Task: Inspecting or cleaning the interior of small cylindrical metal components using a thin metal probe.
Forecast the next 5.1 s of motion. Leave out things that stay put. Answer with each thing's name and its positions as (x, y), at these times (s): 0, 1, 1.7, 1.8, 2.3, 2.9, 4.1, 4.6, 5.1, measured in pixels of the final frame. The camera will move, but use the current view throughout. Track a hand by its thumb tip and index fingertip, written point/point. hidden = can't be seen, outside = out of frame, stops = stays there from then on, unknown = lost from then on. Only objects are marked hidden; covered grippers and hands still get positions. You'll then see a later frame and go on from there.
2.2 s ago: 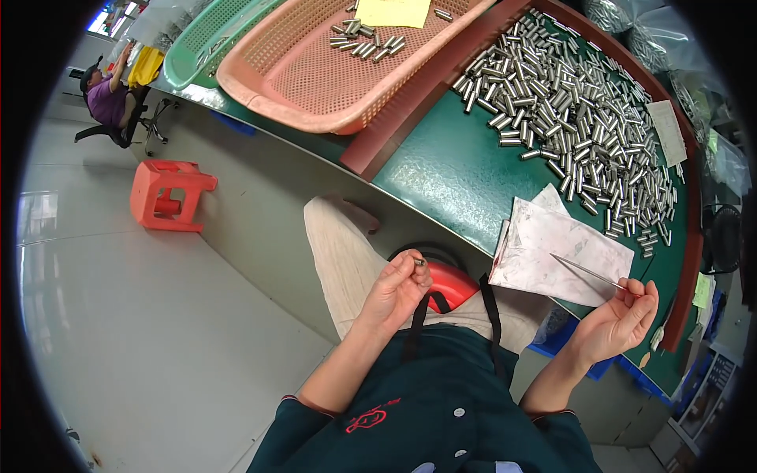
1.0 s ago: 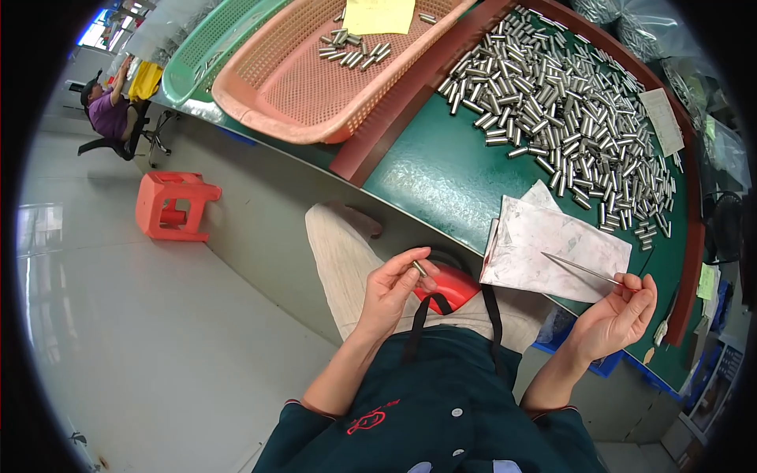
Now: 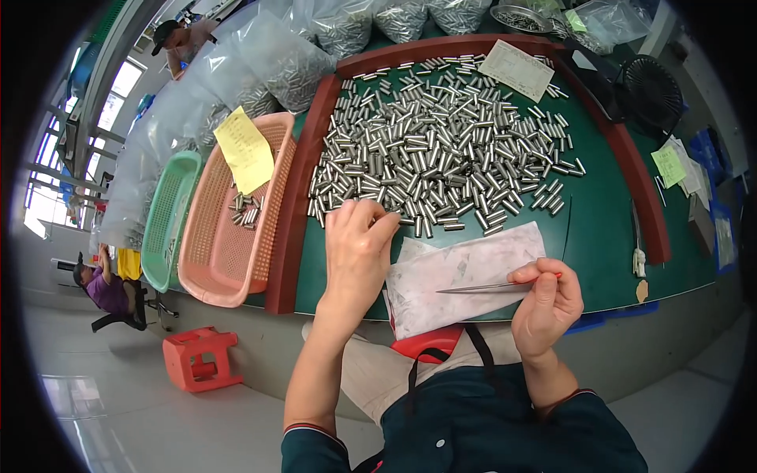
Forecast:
thin metal probe with red handle: (497, 286) (382, 370) (382, 369) (383, 369) (388, 374) (392, 374) (379, 370) (378, 383) (382, 367)
small metal cylinder: (390, 272) (369, 352) (375, 352) (375, 352) (371, 352) (370, 351) (366, 344) (352, 338) (364, 342)
left hand: (389, 230)/(390, 222) (363, 357)/(370, 350) (367, 357)/(376, 351) (369, 357)/(377, 350) (365, 357)/(369, 348) (364, 354)/(370, 347) (367, 351)/(362, 344) (356, 346)/(351, 340) (364, 349)/(359, 341)
right hand: (542, 275)/(537, 262) (407, 413)/(401, 398) (405, 410)/(402, 395) (405, 409)/(402, 395) (409, 406)/(401, 390) (414, 395)/(410, 390) (402, 401)/(394, 392) (407, 410)/(397, 404) (407, 395)/(397, 391)

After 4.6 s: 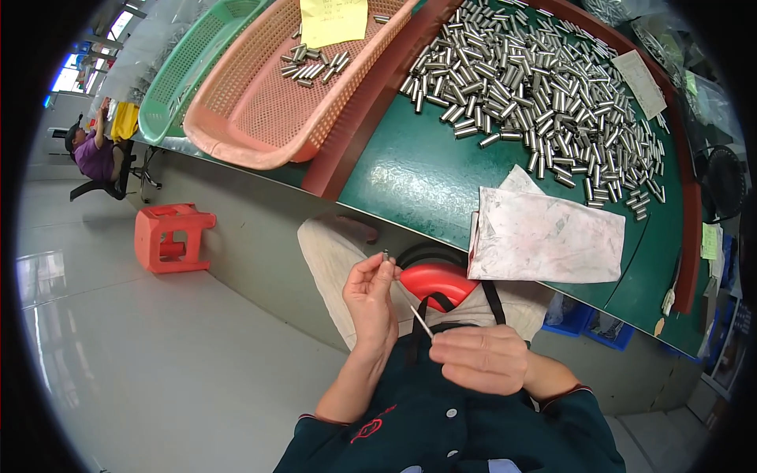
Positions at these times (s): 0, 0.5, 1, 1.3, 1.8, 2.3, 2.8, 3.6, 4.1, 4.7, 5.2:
thin metal probe with red handle: (423, 324) (436, 305) (442, 301) (443, 305) (444, 311) (452, 297) (449, 295) (453, 300) (448, 308) (442, 308) (457, 321)
small metal cylinder: (386, 257) (400, 265) (402, 267) (408, 269) (407, 268) (393, 265) (402, 266) (406, 270) (408, 272) (400, 269) (379, 260)
left hand: (386, 267)/(381, 258) (395, 273)/(392, 263) (399, 276)/(393, 266) (404, 279)/(398, 268) (401, 276)/(396, 267) (384, 270)/(385, 259) (394, 274)/(394, 263) (394, 275)/(399, 265) (394, 274)/(405, 268) (391, 270)/(399, 263) (368, 262)/(376, 257)
right hand: (447, 366)/(443, 357) (453, 348)/(452, 342) (456, 332)/(460, 329) (455, 343)/(467, 332) (455, 357)/(470, 345) (472, 335)/(488, 328) (466, 325)/(477, 320) (470, 325)/(481, 321) (455, 343)/(474, 332) (457, 345)/(468, 334) (487, 356)/(500, 348)

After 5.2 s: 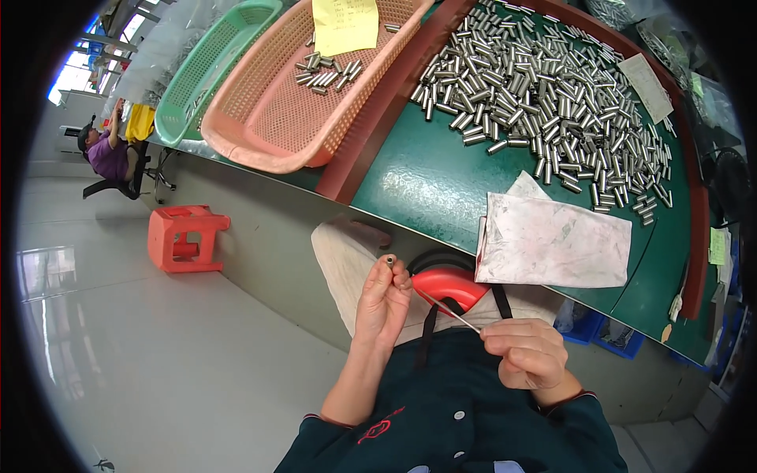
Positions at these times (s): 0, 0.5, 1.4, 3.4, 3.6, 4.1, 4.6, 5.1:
thin metal probe with red handle: (464, 322) (591, 246) (600, 247) hidden (601, 237) (600, 238) (535, 317) (417, 311)
small metal cylinder: (390, 263) (434, 265) hidden (362, 268) (360, 267) (363, 274) (372, 276) (381, 284)
left hand: (379, 264)/(388, 259) (426, 268)/(423, 260) (511, 250)/(514, 244) (347, 273)/(356, 268) (348, 273)/(356, 270) (354, 278)/(358, 273) (365, 277)/(373, 266) (379, 288)/(373, 279)
right hand: (492, 358)/(505, 349) (641, 280)/(645, 260) (642, 275)/(644, 256) unknown

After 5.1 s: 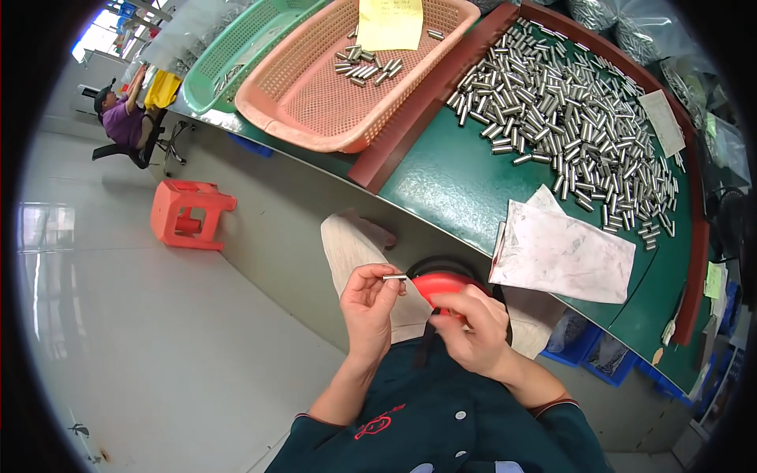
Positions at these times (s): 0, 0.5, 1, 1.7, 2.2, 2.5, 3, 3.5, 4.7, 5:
thin metal probe with red handle: (431, 305) (426, 290) (433, 289) (433, 294) (435, 297) stops
small metal cylinder: (395, 277) (400, 285) (401, 286) (404, 287) (409, 291) (404, 289) (407, 292) (417, 289) stops
left hand: (393, 281)/(388, 271) (397, 291)/(391, 276) (396, 292)/(392, 277) (404, 296)/(396, 285) (405, 297)/(401, 288) (401, 296)/(395, 286) (406, 299)/(402, 291) (408, 298)/(409, 293) (403, 290)/(399, 285) (409, 294)/(404, 287)
right hand: (432, 316)/(438, 303) (410, 291)/(412, 280) (417, 286)/(415, 280) (418, 288)/(421, 284) (421, 289)/(429, 288) (418, 292)/(423, 286) (423, 293)/(429, 293) (426, 292)/(432, 293) (421, 291)/(426, 286) (422, 292)/(428, 287)

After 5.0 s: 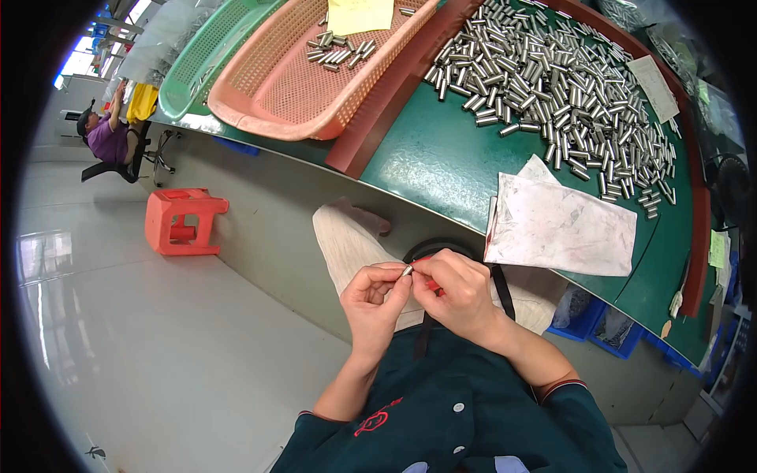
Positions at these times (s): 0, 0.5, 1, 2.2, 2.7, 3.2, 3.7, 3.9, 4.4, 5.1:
thin metal probe with red handle: (433, 284) (433, 284) (433, 284) (436, 285) (441, 280) (447, 273) (448, 284) (461, 307) (441, 297) (438, 300)
small metal cylinder: (407, 272) (410, 275) (404, 273) (410, 279) (412, 281) (413, 280) (394, 275) (390, 268) stops
left hand: (402, 281)/(397, 273) (403, 286)/(401, 277) (398, 279)/(394, 276) (403, 289)/(401, 285) (403, 293)/(404, 289) (405, 289)/(405, 283) (390, 279)/(387, 265) (381, 272)/(381, 264) stops
right hand: (416, 277)/(422, 272) (423, 280)/(428, 279) (416, 280)/(419, 270) (421, 284)/(424, 278) (423, 284)/(424, 280) (422, 280)/(423, 281) (455, 296)/(443, 289) (470, 354)/(460, 314) (464, 348)/(453, 317) (460, 352)/(451, 321)

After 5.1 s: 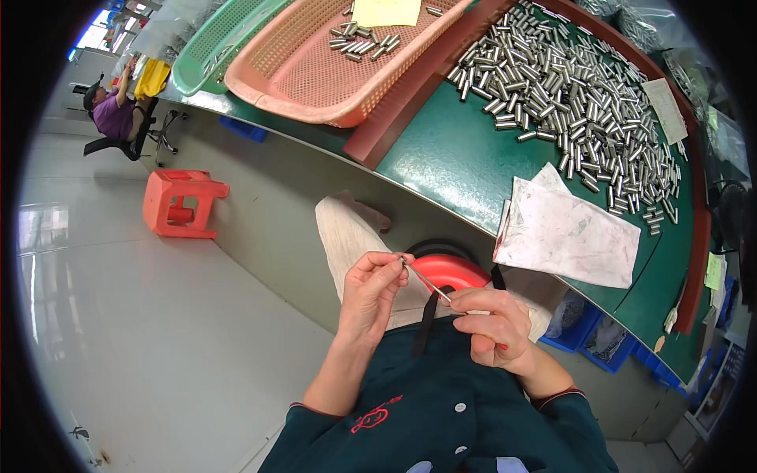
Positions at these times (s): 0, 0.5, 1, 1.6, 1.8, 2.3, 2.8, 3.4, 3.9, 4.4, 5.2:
thin metal probe with red handle: (447, 298) (439, 303) (441, 304) (444, 303) (443, 304) (451, 302) (439, 280) (452, 283) (454, 282) (456, 282) (463, 286)
small metal cylinder: (401, 260) (400, 261) (405, 263) (402, 262) (402, 261) (401, 265) (403, 276) (419, 276) (409, 276) (410, 276) (413, 280)
left hand: (392, 265)/(391, 259) (393, 268)/(391, 261) (400, 268)/(392, 252) (397, 266)/(392, 252) (398, 267)/(391, 252) (401, 271)/(393, 257) (405, 282)/(399, 269) (411, 283)/(411, 272) (409, 284)/(404, 268) (409, 286)/(403, 266) (413, 288)/(409, 272)
right hand: (467, 351)/(458, 319) (445, 367)/(450, 326) (444, 366)/(451, 327) (454, 364)/(455, 326) (450, 365)/(454, 327) (461, 359)/(463, 326) (420, 279)/(423, 269) (431, 275)/(435, 273) (433, 271)/(437, 268) (435, 269)/(439, 268) (441, 270)/(445, 271)

